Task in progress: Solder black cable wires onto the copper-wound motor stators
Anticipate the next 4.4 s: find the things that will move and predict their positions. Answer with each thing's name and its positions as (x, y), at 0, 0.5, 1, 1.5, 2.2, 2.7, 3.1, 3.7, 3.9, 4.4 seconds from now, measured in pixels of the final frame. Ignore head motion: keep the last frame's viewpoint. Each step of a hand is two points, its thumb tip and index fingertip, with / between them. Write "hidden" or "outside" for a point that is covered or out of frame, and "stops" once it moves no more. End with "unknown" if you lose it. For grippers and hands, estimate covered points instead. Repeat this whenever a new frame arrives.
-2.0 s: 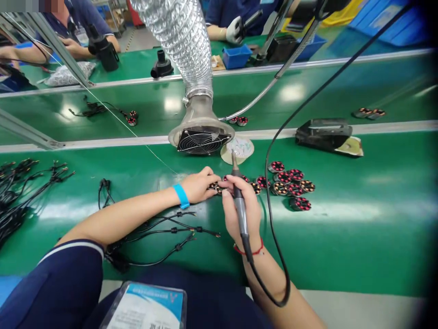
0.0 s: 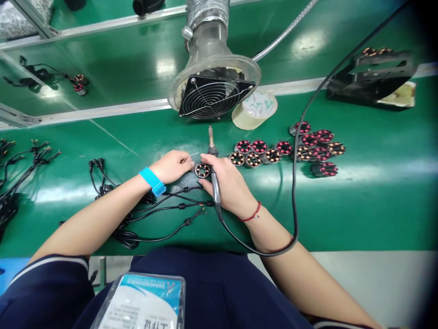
soldering iron: (214, 174) (215, 174) (216, 174) (217, 173) (236, 171) (243, 164) (247, 168) (263, 162) (259, 164) (220, 170)
pair of red-wound motor stators: (270, 53) (270, 53) (270, 53) (270, 53) (270, 53) (201, 108) (163, 139) (235, 149) (236, 146) (234, 150)
left hand: (194, 164)/(189, 172) (197, 163)/(189, 171) (201, 165)/(192, 176) (192, 158)/(188, 163) (162, 122)/(160, 125) (161, 84)/(150, 80) (169, 148)/(166, 134) (228, 160)/(240, 145) (224, 151)/(237, 131) (199, 162)/(195, 162)
right hand: (203, 178)/(199, 157) (203, 176)/(199, 157) (204, 175)/(201, 155) (205, 174)/(201, 155) (217, 170)/(221, 146) (226, 161)/(229, 140) (227, 164)/(235, 141) (241, 157)/(255, 131) (238, 158)/(248, 135) (206, 175)/(208, 153)

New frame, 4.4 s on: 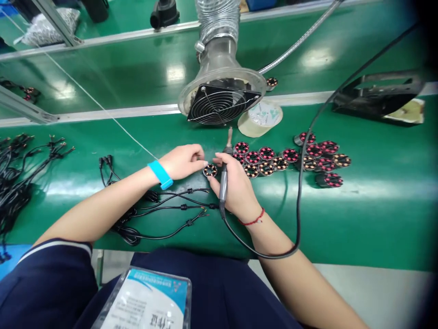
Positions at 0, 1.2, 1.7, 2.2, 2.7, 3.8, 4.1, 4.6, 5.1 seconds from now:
soldering iron: (224, 174) (244, 170) (270, 175) (279, 175) (265, 175) (257, 171) (251, 174) (232, 177) (231, 177)
bundled black cable: (145, 196) (136, 192) (145, 189) (141, 194) (133, 194) (116, 162) (123, 162) (132, 161) (133, 162)
bundled black cable: (124, 207) (124, 207) (124, 207) (124, 207) (124, 207) (108, 174) (112, 172) stops
left hand: (204, 165)/(200, 164) (196, 206)/(196, 204) (168, 160)/(161, 160) (137, 185)/(144, 180) (113, 193)/(127, 185) (167, 160)/(170, 150) (182, 178)/(185, 175) (192, 175)/(195, 174) (197, 166)/(198, 163)
right hand: (211, 177)/(213, 156) (230, 171)/(230, 149) (247, 166)/(259, 146) (251, 169)/(275, 143) (239, 168)/(253, 145) (238, 165)/(244, 146) (233, 167)/(237, 149) (216, 171)/(220, 154) (211, 171)/(219, 154)

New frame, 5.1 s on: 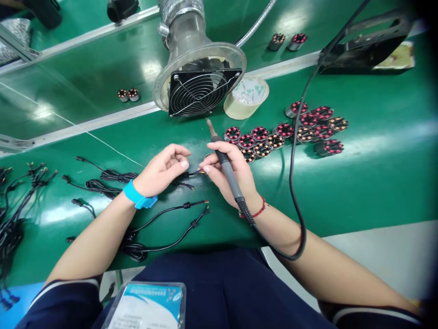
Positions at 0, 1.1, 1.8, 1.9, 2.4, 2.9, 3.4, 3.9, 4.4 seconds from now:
soldering iron: (227, 170) (229, 167) (277, 175) (276, 174) (272, 174) (266, 177) (225, 169) (220, 165) (220, 168)
left hand: (189, 166)/(189, 161) (193, 167)/(192, 169) (192, 165)/(194, 168) (193, 165)/(194, 169) (192, 165)/(194, 169) (192, 164)/(194, 168) (191, 165)/(194, 168) (191, 164)/(189, 162) (195, 165)/(191, 166)
right hand: (204, 168)/(208, 148) (215, 165)/(211, 145) (233, 163)/(230, 161) (233, 164)/(229, 164) (234, 163)/(229, 164) (227, 161)/(225, 153) (209, 164)/(201, 149) (208, 164)/(198, 145) (203, 166)/(199, 147)

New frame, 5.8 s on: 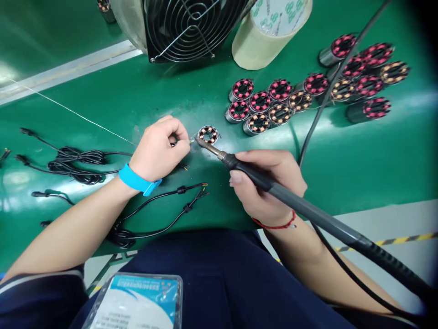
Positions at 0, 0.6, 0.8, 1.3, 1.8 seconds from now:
soldering iron: (287, 197) (279, 199) (282, 198) (247, 158) (223, 139)
right hand: (229, 172)/(236, 159) (225, 174)/(228, 162) (229, 173)/(233, 158) (214, 147)/(199, 127) (204, 133)/(191, 111)

